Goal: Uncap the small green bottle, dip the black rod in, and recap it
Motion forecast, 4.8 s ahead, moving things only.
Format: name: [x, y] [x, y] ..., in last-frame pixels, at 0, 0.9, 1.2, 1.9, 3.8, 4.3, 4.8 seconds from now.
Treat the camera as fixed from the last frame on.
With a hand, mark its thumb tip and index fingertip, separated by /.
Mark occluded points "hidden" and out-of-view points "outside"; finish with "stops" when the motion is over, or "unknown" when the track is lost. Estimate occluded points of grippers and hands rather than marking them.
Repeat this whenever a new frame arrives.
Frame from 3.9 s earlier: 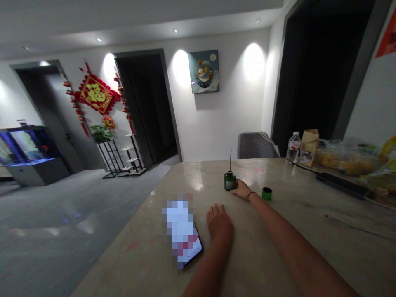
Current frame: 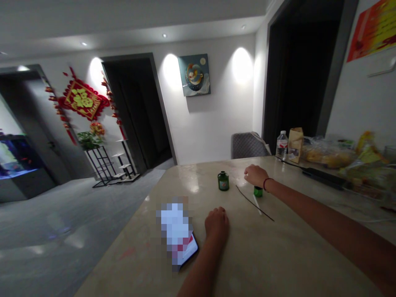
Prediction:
small green bottle: [223, 181] [223, 181] [223, 181] [222, 202] [222, 188] stops
green bottle cap: [258, 191] [227, 163] [224, 170] [221, 187] [221, 176] stops
thin black rod: [254, 205] [254, 205] [254, 205] hidden hidden [245, 193] [233, 198]
short white stick: [257, 205] [257, 205] hidden hidden hidden [258, 207] [250, 204]
left hand: [224, 215]/[225, 214] [224, 216]/[225, 214] [224, 215]/[225, 214] [226, 213]/[213, 201] [225, 215]/[216, 204] [224, 214]/[217, 204] [223, 213]/[218, 206]
right hand: [246, 176]/[245, 176] [226, 168]/[226, 166] [222, 176]/[223, 173] [222, 196]/[221, 190] [218, 183]/[222, 175] [252, 200]/[247, 195] [232, 195]/[232, 196]

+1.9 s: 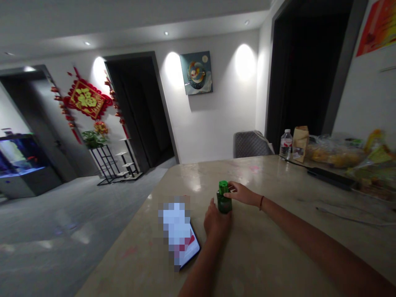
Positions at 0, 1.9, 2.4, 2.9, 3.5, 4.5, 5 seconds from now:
small green bottle: [224, 202] [224, 187] stops
green bottle cap: [223, 186] [223, 175] stops
thin black rod: hidden hidden [248, 194] [236, 198] stops
short white stick: hidden hidden [261, 207] [254, 204] [242, 200] stops
left hand: [228, 213]/[215, 200] [227, 214]/[218, 204] [226, 214]/[219, 204] [225, 213]/[220, 206] [220, 207]/[222, 215] [219, 200]/[224, 213] [215, 207]/[209, 201]
right hand: [225, 196]/[224, 190] [221, 182]/[224, 175] [255, 200]/[250, 195] [234, 195]/[234, 196] [251, 192]/[256, 193] [243, 187]/[246, 205] [219, 175]/[222, 164]

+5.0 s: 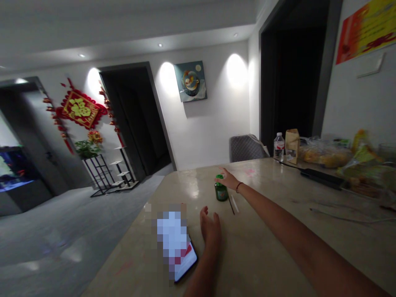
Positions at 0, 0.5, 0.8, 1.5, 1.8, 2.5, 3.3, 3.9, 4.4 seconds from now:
small green bottle: [222, 192] [226, 205] [227, 212] [224, 212] [224, 213] [226, 213] [228, 214] [225, 212] [220, 209]
green bottle cap: [220, 178] [224, 189] [226, 194] [225, 198] [227, 200] [229, 202] [234, 200] [259, 195] [260, 195]
left hand: [213, 214]/[207, 208] [220, 213]/[204, 205] [232, 214]/[211, 203] [232, 217]/[218, 205] [229, 217]/[218, 203] [231, 218]/[220, 203] [233, 219]/[222, 203] [233, 218]/[221, 205] [226, 209]/[216, 201]
right hand: [215, 181]/[219, 170] [219, 197]/[223, 190] [218, 196]/[226, 196] [217, 198]/[226, 202] [226, 202]/[223, 198] [227, 201]/[222, 190] [234, 206]/[228, 200] [260, 199]/[260, 194] [233, 218]/[226, 205]

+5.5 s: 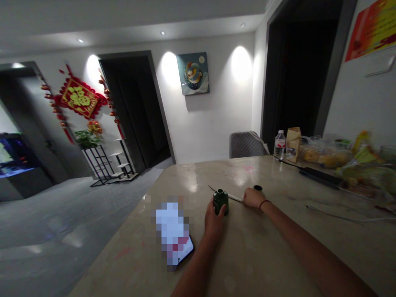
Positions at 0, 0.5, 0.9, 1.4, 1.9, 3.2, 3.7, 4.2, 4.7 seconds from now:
small green bottle: [221, 202] [224, 204] [224, 204] [223, 204] [224, 204] [224, 201] [227, 202] [225, 201] [222, 183]
thin black rod: [212, 189] [212, 189] [212, 189] [233, 199] [234, 179] [214, 177] [215, 178] [213, 177] [214, 164]
short white stick: [235, 198] [227, 180] hidden hidden hidden hidden hidden hidden hidden
left hand: [224, 205]/[216, 195] [229, 212]/[219, 198] [229, 212]/[220, 198] [229, 212]/[219, 198] [229, 212]/[219, 198] [227, 214]/[220, 202] [212, 212]/[213, 204] stops
right hand: [244, 201]/[245, 201] [233, 171]/[231, 170] [223, 189]/[221, 190] [236, 200]/[237, 200] [237, 187]/[236, 188] [224, 209]/[222, 194] [228, 217]/[225, 197] [227, 214]/[221, 197] [221, 193]/[227, 177]

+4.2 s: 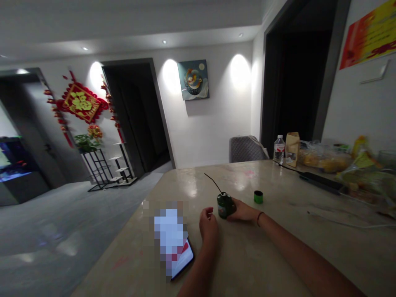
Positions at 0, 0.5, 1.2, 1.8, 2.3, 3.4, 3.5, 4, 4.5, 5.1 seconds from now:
small green bottle: [226, 206] [223, 188] stops
thin black rod: [213, 181] [214, 169] [240, 198] stops
short white stick: hidden hidden hidden hidden hidden hidden hidden hidden [221, 174] [245, 192]
left hand: [211, 217]/[212, 210] [211, 217]/[213, 211] [213, 213]/[213, 208] [219, 210]/[220, 220] [220, 213]/[220, 223] stops
right hand: [229, 220]/[222, 203] [221, 198]/[227, 182] [227, 198]/[232, 180] [231, 180]/[230, 182] [221, 174]/[221, 176] unknown

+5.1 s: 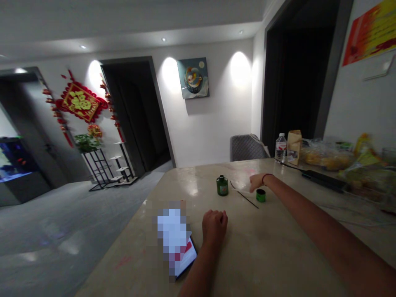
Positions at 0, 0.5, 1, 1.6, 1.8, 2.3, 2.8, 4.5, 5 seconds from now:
small green bottle: [222, 186] [222, 186] [222, 186] [222, 186] [222, 186] [222, 186] [223, 191] [225, 206] [226, 194]
green bottle cap: [261, 196] [228, 172] [222, 175] [222, 175] [222, 175] [222, 175] [222, 178] [223, 191] [224, 181]
short white stick: [247, 191] [242, 187] [238, 185] [238, 185] [239, 185] [247, 199] [246, 199] hidden hidden
left hand: [223, 213]/[224, 224] [224, 213]/[224, 224] [224, 213]/[225, 224] [224, 213]/[225, 224] [224, 213]/[225, 225] [224, 213]/[225, 225] [223, 213]/[223, 219] [228, 218]/[215, 203] [223, 208]/[222, 222]
right hand: [252, 190]/[252, 188] [228, 176]/[227, 167] [221, 177]/[222, 169] [244, 183]/[243, 182] [244, 186]/[242, 183] [242, 195]/[242, 192] [223, 182]/[216, 175] [223, 204]/[221, 191] [244, 196]/[246, 197]

